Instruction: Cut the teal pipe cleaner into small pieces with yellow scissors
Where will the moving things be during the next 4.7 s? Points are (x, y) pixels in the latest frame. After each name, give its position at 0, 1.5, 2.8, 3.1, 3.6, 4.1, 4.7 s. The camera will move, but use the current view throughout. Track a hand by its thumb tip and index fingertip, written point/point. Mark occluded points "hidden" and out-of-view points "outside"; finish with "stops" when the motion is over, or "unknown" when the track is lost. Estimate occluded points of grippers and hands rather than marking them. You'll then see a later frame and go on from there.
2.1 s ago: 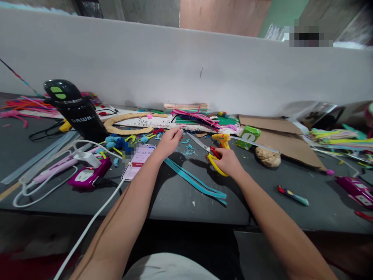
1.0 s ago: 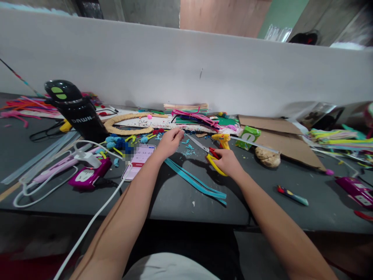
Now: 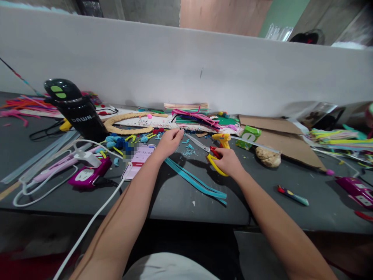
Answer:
yellow and red scissors: (209, 150) (209, 149) (210, 149) (212, 146) (211, 147) (201, 150) (193, 159)
short teal pipe cleaner piece: (184, 131) (184, 131) (173, 146) hidden hidden hidden hidden
left hand: (184, 131)/(179, 140) (184, 131)/(179, 141) (175, 142)/(169, 147) (178, 138)/(177, 140) (187, 146)/(188, 147) (183, 144)/(184, 143) (184, 140)/(187, 139)
right hand: (210, 158)/(217, 161) (210, 158)/(216, 161) (211, 158)/(217, 160) (211, 155)/(218, 157) (211, 155)/(216, 154) (205, 158)/(209, 151) (200, 163)/(202, 157)

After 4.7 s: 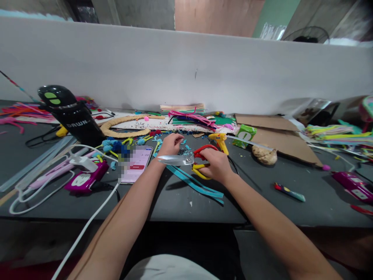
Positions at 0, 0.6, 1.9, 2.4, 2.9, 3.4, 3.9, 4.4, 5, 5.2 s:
yellow and red scissors: (189, 159) (194, 157) (196, 175) (201, 175) (202, 173) (209, 148) (207, 147) stops
short teal pipe cleaner piece: (184, 142) (184, 142) hidden hidden hidden (185, 136) (182, 133) (179, 132) stops
left hand: (181, 141)/(184, 140) (181, 143)/(183, 142) (214, 158)/(209, 160) (214, 157)/(208, 160) (215, 156)/(208, 159) (186, 136)/(186, 135) (183, 134)/(182, 134) (182, 133)/(178, 135) (179, 130)/(177, 136) (179, 130)/(176, 137)
right hand: (196, 164)/(198, 158) (197, 165)/(199, 156) (194, 194)/(196, 183) (195, 191)/(198, 184) (195, 189)/(198, 182) (205, 159)/(213, 156) (208, 156)/(214, 155) (208, 157)/(213, 155) stops

